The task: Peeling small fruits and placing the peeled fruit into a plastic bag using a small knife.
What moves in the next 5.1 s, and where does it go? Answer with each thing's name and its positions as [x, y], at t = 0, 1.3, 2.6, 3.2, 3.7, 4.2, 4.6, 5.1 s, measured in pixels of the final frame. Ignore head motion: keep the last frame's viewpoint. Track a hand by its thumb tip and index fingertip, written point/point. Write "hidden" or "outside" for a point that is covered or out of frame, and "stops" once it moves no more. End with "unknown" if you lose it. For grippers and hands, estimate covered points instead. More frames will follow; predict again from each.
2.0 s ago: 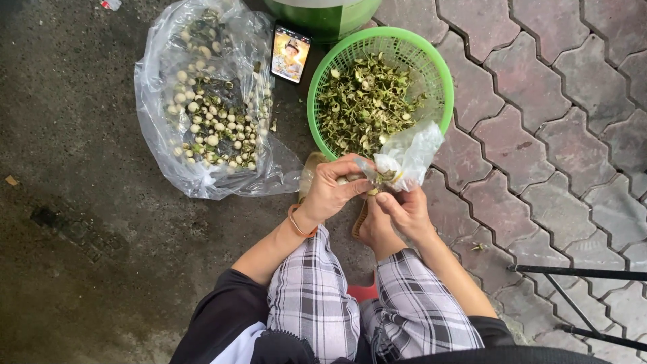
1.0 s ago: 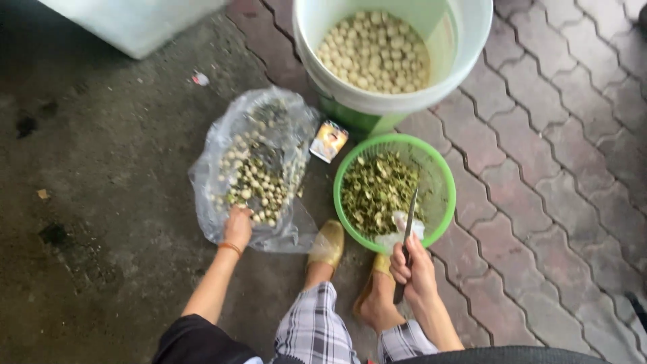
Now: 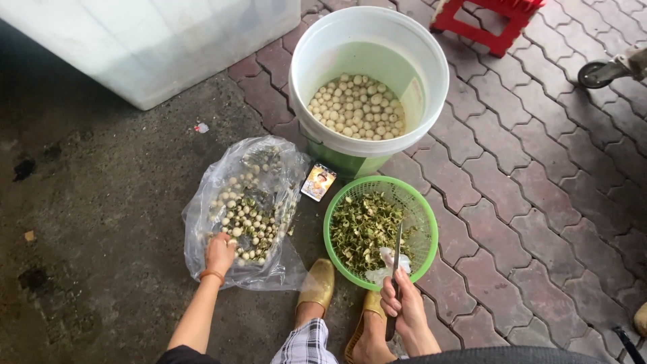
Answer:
small knife with dark handle: [394, 280] [371, 263] [396, 267] [390, 276] [375, 293] [368, 284] [379, 288] [397, 274]
handful of small white round fruits: [228, 242] [365, 252] [237, 252] [236, 245] [359, 265] [362, 273] [357, 280] [291, 261]
left hand: [234, 242]/[230, 240] [373, 258]/[373, 246] [240, 256]/[239, 251] [244, 244]/[241, 239] [363, 266]/[363, 262] [374, 282]/[369, 270] [372, 275]/[373, 268] [300, 257]/[299, 253]
right hand: [395, 272]/[385, 255] [376, 276]/[377, 277] [396, 267]/[393, 259] [391, 269]/[388, 265] [373, 287]/[364, 282] [373, 296]/[374, 294] [383, 290]/[381, 283] [400, 272]/[394, 269]

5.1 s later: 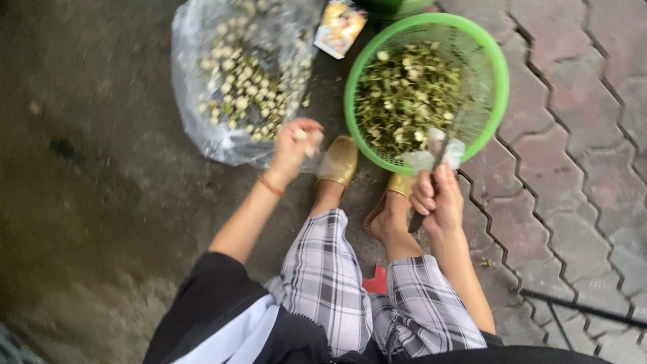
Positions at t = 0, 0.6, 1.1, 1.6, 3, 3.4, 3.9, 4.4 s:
small knife with dark handle: [437, 167] [419, 167] [566, 275] [462, 236] [414, 204] [432, 189] [438, 205] [439, 187]
handful of small white round fruits: [306, 139] [243, 94] [268, 116] [299, 181] [354, 222] [346, 198] outside hidden
left hand: [317, 134]/[316, 128] [250, 98]/[245, 93] [267, 102]/[274, 87] [301, 167]/[308, 150] [367, 211]/[380, 197] [356, 178]/[374, 169] outside [278, 47]/[277, 68]
right hand: [441, 164]/[435, 160] [429, 151]/[415, 178] [532, 257]/[522, 259] [464, 227]/[462, 211] [424, 208]/[410, 205] [436, 194]/[430, 189] [447, 188]/[441, 199] [438, 166]/[435, 168]

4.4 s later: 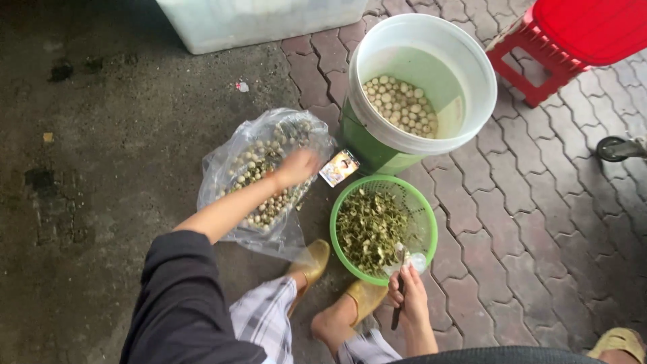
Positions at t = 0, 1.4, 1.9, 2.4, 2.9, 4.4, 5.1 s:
small knife with dark handle: [400, 285] [348, 255] [350, 265] [351, 272] [361, 271] [366, 237] [388, 250]
handful of small white round fruits: hidden hidden hidden hidden hidden [364, 226] [323, 201]
left hand: [314, 158]/[309, 169] [294, 165]/[293, 142] [303, 167]/[302, 149] [290, 176]/[292, 166] [275, 191]/[277, 183] [369, 231]/[368, 228] [285, 184]/[286, 178]
right hand: [401, 267]/[399, 269] [346, 242]/[346, 246] [346, 246]/[346, 250] [349, 255]/[347, 253] [361, 253]/[360, 253] [369, 250]/[370, 240] [391, 248]/[387, 243]

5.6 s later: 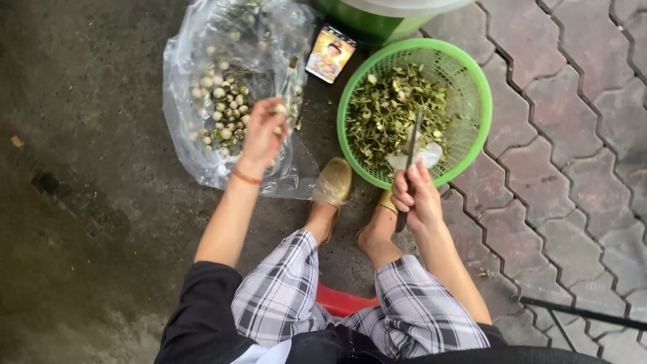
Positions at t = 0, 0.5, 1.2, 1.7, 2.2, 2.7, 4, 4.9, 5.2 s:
small knife with dark handle: [409, 167] [379, 176] [420, 177] [432, 170] [418, 164] [419, 166] [379, 190] [418, 180] [398, 187]
handful of small white round fruits: [279, 113] [387, 166] [398, 165] [246, 120] [253, 116] [261, 113] [379, 174] [385, 173] [386, 171]
left hand: [284, 115]/[281, 102] [388, 172]/[389, 155] [393, 169]/[401, 154] [257, 124]/[249, 114] [246, 121]/[239, 110] [269, 117]/[261, 105] [380, 185]/[388, 167] [393, 182]/[397, 162] [400, 183]/[399, 159]
right hand: [411, 168]/[412, 160] [385, 192]/[380, 181] [424, 183]/[419, 160] [433, 173]/[431, 160] [418, 167]/[414, 153] [418, 170]/[416, 156] [388, 202]/[398, 201] [422, 185]/[410, 168] [400, 198]/[401, 177]

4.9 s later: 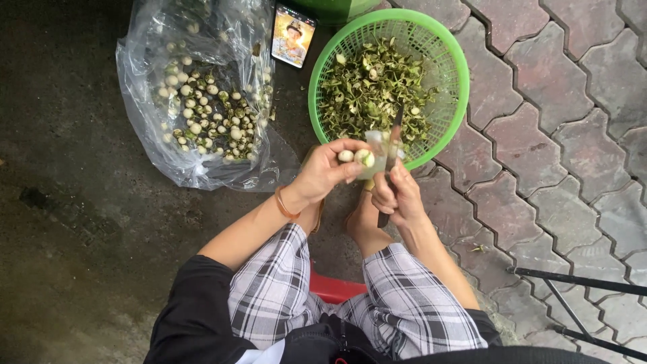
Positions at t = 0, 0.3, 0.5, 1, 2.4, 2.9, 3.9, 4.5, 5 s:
small knife with dark handle: [390, 162] [375, 169] [380, 169] [396, 160] [377, 185] [374, 202] [376, 179] [410, 177] [411, 157]
handful of small white round fruits: [357, 158] [356, 155] [357, 158] [259, 129] [322, 142] [317, 173] [365, 223] [360, 187] [243, 144]
left hand: [365, 167]/[368, 145] [372, 166]/[369, 141] [367, 167]/[369, 142] [281, 124]/[272, 117] [317, 127]/[331, 115] [317, 154]/[330, 141] [385, 216]/[389, 209] [366, 180]/[375, 160] [264, 135]/[260, 129]
right hand: [394, 167]/[382, 150] [379, 181]/[377, 159] [384, 174]/[381, 157] [404, 152]/[397, 184] [370, 179]/[370, 150] [376, 197]/[370, 173] [383, 209]/[396, 182] [412, 169]/[408, 154] [411, 158]/[407, 139]

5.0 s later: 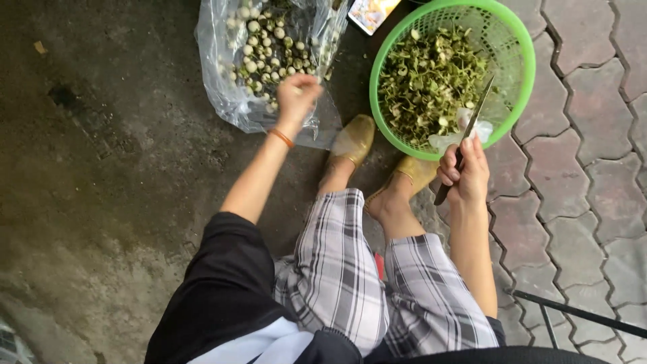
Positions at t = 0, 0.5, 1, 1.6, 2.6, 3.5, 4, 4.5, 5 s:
small knife with dark handle: [465, 139] [431, 133] [383, 136] [389, 136] [439, 142] [454, 133] [454, 130] [425, 126] [428, 130]
handful of small white round fruits: [300, 91] [280, 67] [376, 129] [371, 136] [406, 130] [385, 102] hidden hidden hidden
small white fruit with green stem: hidden hidden hidden hidden hidden hidden hidden [265, 26] [353, 67]
left hand: [323, 87]/[320, 81] [293, 67]/[289, 60] [380, 136]/[384, 119] [390, 140]/[391, 125] [415, 124]/[419, 114] [393, 81]/[408, 77] unknown
right hand: [466, 138]/[465, 122] [429, 132]/[424, 113] [383, 150]/[380, 168] [394, 152]/[391, 147] [439, 143]/[430, 144] [454, 139]/[453, 128] [461, 129]/[452, 129] [432, 123]/[429, 130] [432, 126]/[432, 119]

